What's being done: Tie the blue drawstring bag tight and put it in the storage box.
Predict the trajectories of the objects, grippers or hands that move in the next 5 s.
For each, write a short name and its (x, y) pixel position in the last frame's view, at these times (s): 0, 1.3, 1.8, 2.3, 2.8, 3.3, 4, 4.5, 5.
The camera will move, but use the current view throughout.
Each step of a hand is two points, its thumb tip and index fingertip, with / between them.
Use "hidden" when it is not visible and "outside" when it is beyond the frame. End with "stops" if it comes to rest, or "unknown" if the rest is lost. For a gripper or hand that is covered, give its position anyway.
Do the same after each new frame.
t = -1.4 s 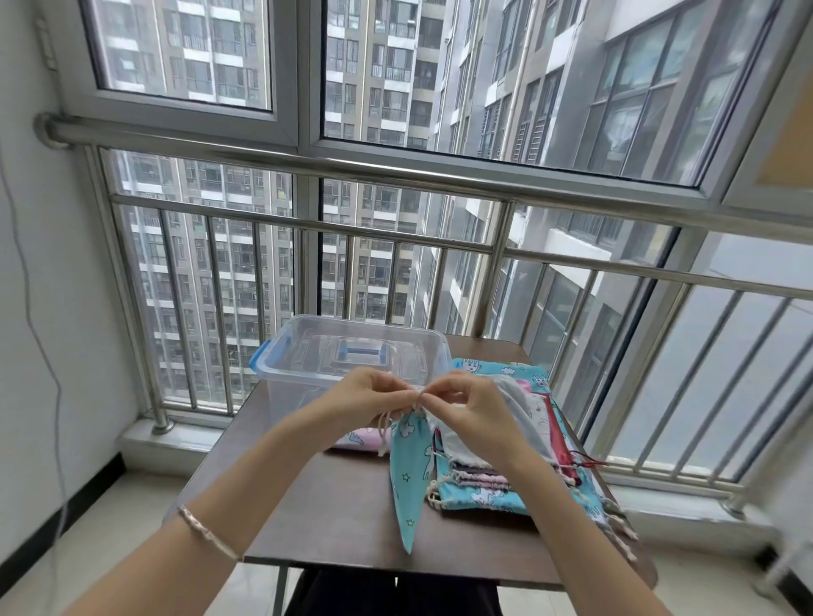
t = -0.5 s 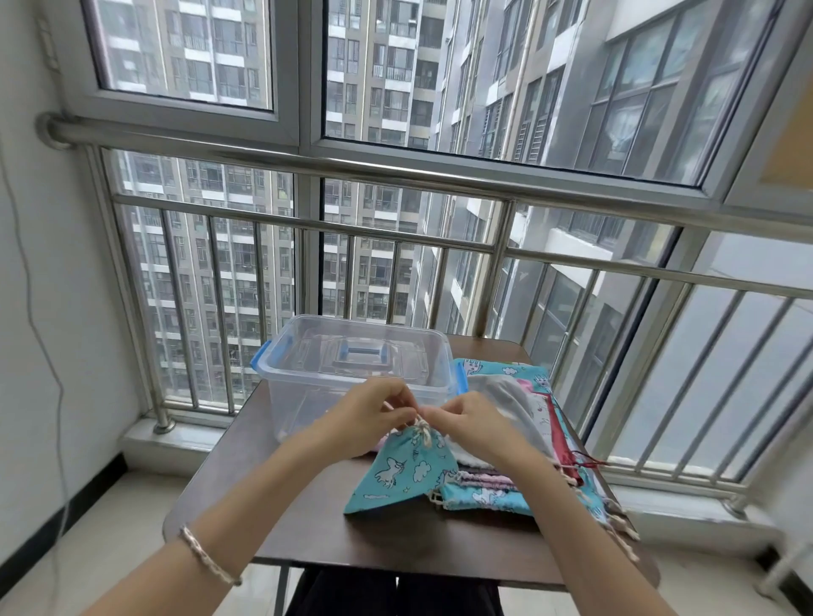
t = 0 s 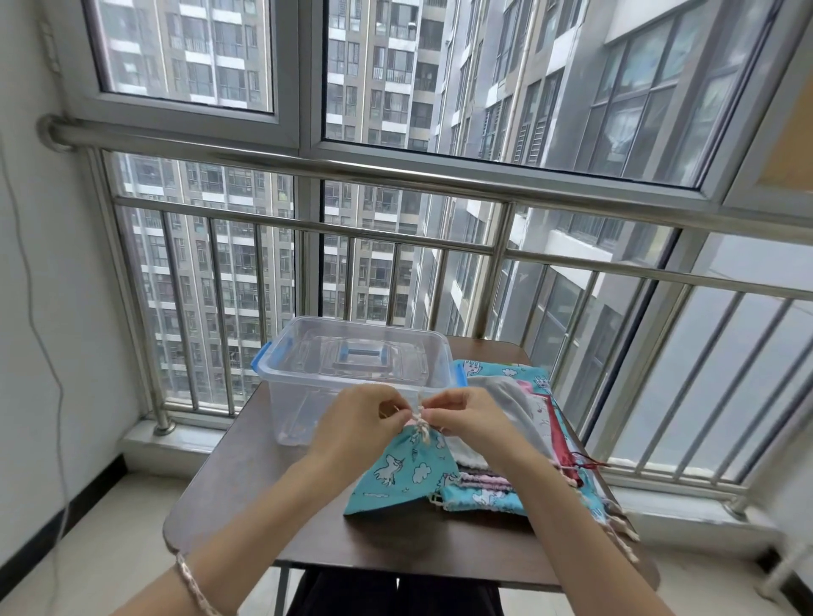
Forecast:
small blue patterned drawstring bag: (405, 471) (401, 476) (401, 476) (402, 472) (403, 468) (405, 472) (407, 473) (408, 474) (437, 374)
left hand: (412, 411)/(413, 413) (415, 423)/(402, 399) (415, 426)/(411, 401) (422, 412)/(416, 402) (421, 404)/(415, 398) (429, 418)/(426, 401) (422, 410)/(421, 397) (405, 417)/(405, 402) (394, 345)/(406, 360)
right hand: (419, 420)/(419, 414) (411, 426)/(403, 414) (411, 430)/(414, 422) (414, 423)/(435, 413) (417, 414)/(419, 415) (441, 415)/(444, 430) (433, 406)/(436, 423) (432, 417)/(438, 427) (454, 325)/(451, 319)

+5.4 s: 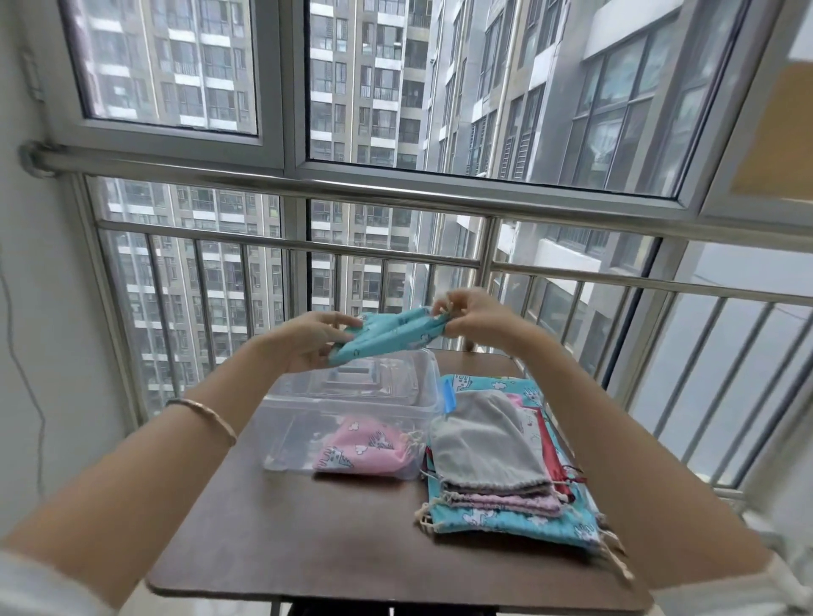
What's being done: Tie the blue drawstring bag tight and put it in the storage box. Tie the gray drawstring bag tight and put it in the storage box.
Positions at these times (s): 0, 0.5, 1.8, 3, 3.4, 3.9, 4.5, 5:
small blue patterned drawstring bag: (387, 334) (365, 421) (340, 442) stops
gray drawstring bag: (489, 442) (489, 442) (489, 442) (577, 433) (570, 458) (428, 477) (398, 487) (398, 497)
left hand: (353, 347)/(364, 334) (338, 422)/(340, 426) (411, 361)/(414, 371) (496, 399)/(490, 409) (455, 338)/(460, 345) (379, 337)/(351, 346) (304, 345)/(301, 369) (360, 298)/(387, 312)
right hand: (445, 338)/(438, 328) (401, 404)/(409, 410) (424, 351)/(429, 363) (559, 369)/(543, 368) (557, 331)/(541, 327) (474, 346)/(470, 359) (492, 379)/(508, 400) (450, 331)/(421, 330)

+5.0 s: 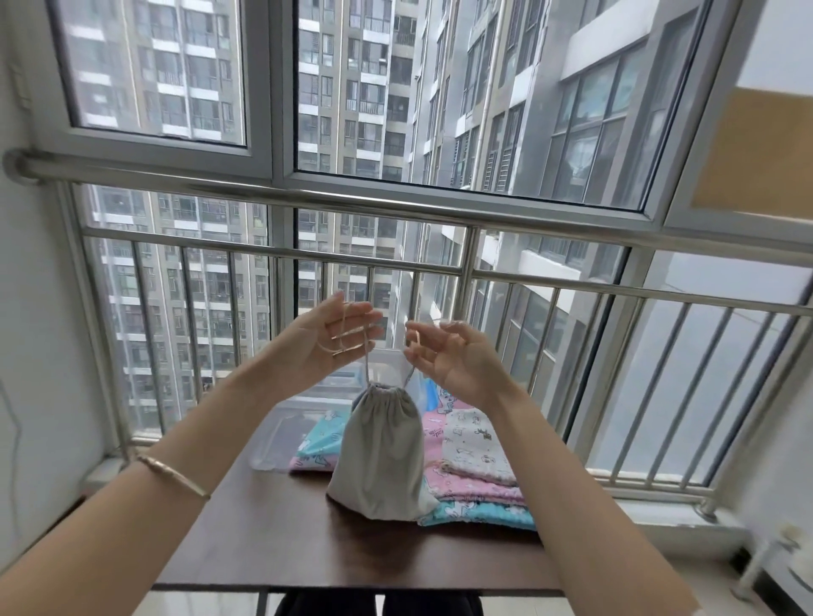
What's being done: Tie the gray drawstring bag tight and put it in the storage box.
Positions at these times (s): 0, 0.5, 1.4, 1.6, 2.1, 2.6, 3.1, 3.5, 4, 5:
left hand: (348, 299)/(373, 312) (401, 311)/(413, 309) (413, 353)/(408, 376) (402, 351)/(401, 373) (394, 345)/(392, 362) (390, 350)/(393, 364) (334, 364)/(337, 375) (382, 333)/(376, 338) (385, 393)/(392, 380) (397, 390)/(398, 397)
right hand: (432, 330)/(405, 330) (384, 332)/(372, 375) (401, 336)/(404, 351) (399, 358)/(406, 344) (402, 372)/(394, 371) (432, 312)/(410, 325) (430, 350)/(412, 368) (379, 384)/(378, 405) (394, 363)/(384, 374) (390, 378)/(391, 374)

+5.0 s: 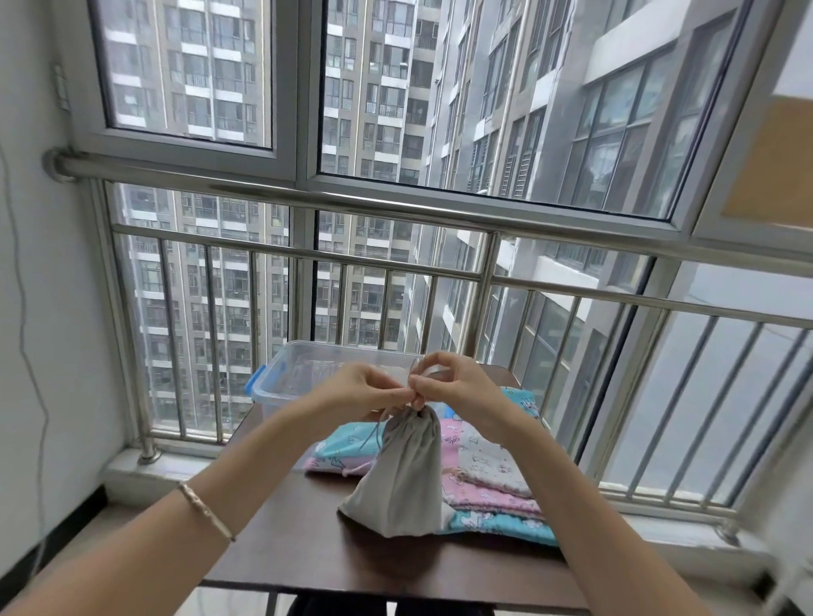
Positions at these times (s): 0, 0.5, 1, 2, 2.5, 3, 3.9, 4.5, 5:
left hand: (417, 396)/(418, 404) (405, 393)/(405, 403) (414, 389)/(410, 397) (414, 383)/(417, 389) (421, 383)/(421, 391) (396, 373)/(391, 379) (415, 391)/(422, 376) (417, 405)/(414, 356) (423, 407)/(416, 384)
right hand: (410, 384)/(411, 380) (414, 391)/(404, 383) (417, 395)/(417, 408) (411, 383)/(421, 382) (419, 381)/(419, 385) (441, 392)/(440, 400) (412, 408)/(409, 408) (419, 412)/(414, 407) (416, 406)/(407, 401)

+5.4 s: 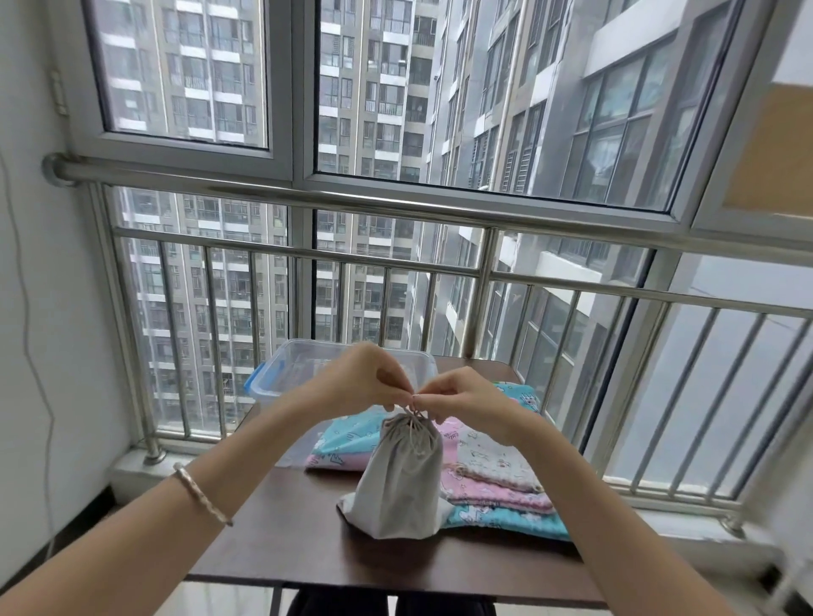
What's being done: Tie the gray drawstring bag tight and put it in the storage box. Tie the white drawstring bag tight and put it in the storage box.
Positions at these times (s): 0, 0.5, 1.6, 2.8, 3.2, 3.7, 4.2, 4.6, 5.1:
gray drawstring bag: (400, 479) (400, 474) (397, 466) (379, 310) (351, 341) (360, 383) (322, 457) stops
white printed drawstring bag: (493, 458) (493, 458) (493, 458) (493, 458) (493, 458) (493, 458) (493, 458) (493, 458) (500, 435)
left hand: (414, 400)/(413, 392) (416, 390)/(417, 402) (389, 389)/(393, 390) (383, 346)/(395, 340) (340, 373)/(345, 368) (335, 425)/(336, 433) (411, 367)/(403, 376) (491, 415)/(495, 422) (461, 452)/(471, 453)
right hand: (410, 402)/(408, 410) (416, 404)/(416, 416) (432, 400)/(440, 409) (440, 264)/(438, 251) (425, 360)/(417, 363) (390, 405)/(398, 414) (402, 355)/(410, 371) (512, 419)/(509, 431) (534, 464)/(529, 464)

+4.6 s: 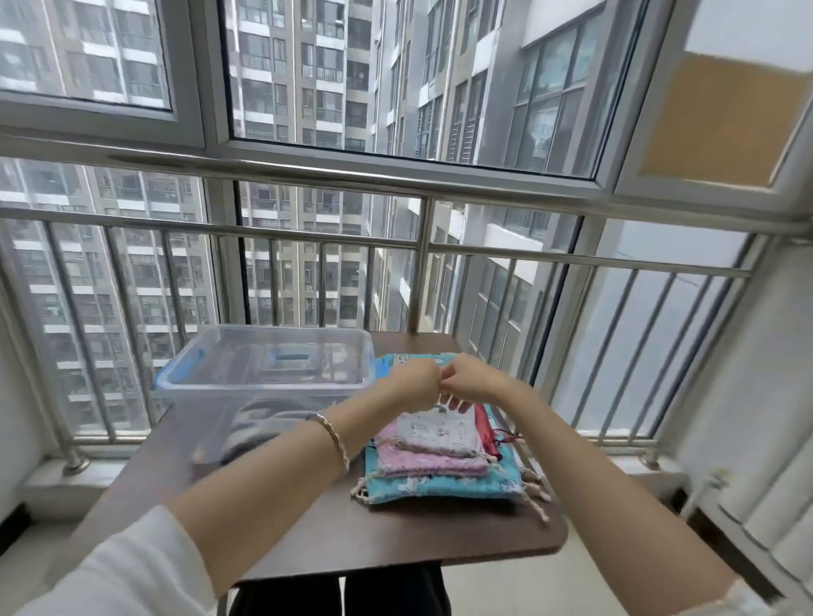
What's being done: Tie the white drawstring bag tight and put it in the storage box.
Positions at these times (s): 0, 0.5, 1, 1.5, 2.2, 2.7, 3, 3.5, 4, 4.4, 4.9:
white printed drawstring bag: (438, 429) (437, 405) (428, 426) (304, 428) (301, 476) (306, 472) (304, 477) (303, 464) (285, 464) (296, 461) (309, 477)
left hand: (424, 387)/(429, 394) (397, 426)/(408, 426) (380, 357)/(375, 380) (205, 376)/(199, 409) (301, 355)/(316, 352) (311, 389)/(296, 365) (313, 402)/(314, 405) (307, 394)/(303, 409) (311, 378)/(311, 385) (302, 397)/(303, 399) (273, 386)/(272, 391)
right hand: (445, 389)/(443, 401) (469, 429)/(465, 430) (454, 342)/(459, 364) (394, 384)/(410, 400) (289, 406)/(281, 410) (305, 380)/(305, 389) (302, 385)/(303, 387) (325, 392)/(306, 401) (307, 403)/(303, 379) (335, 345)/(317, 359) (307, 389)/(310, 410)

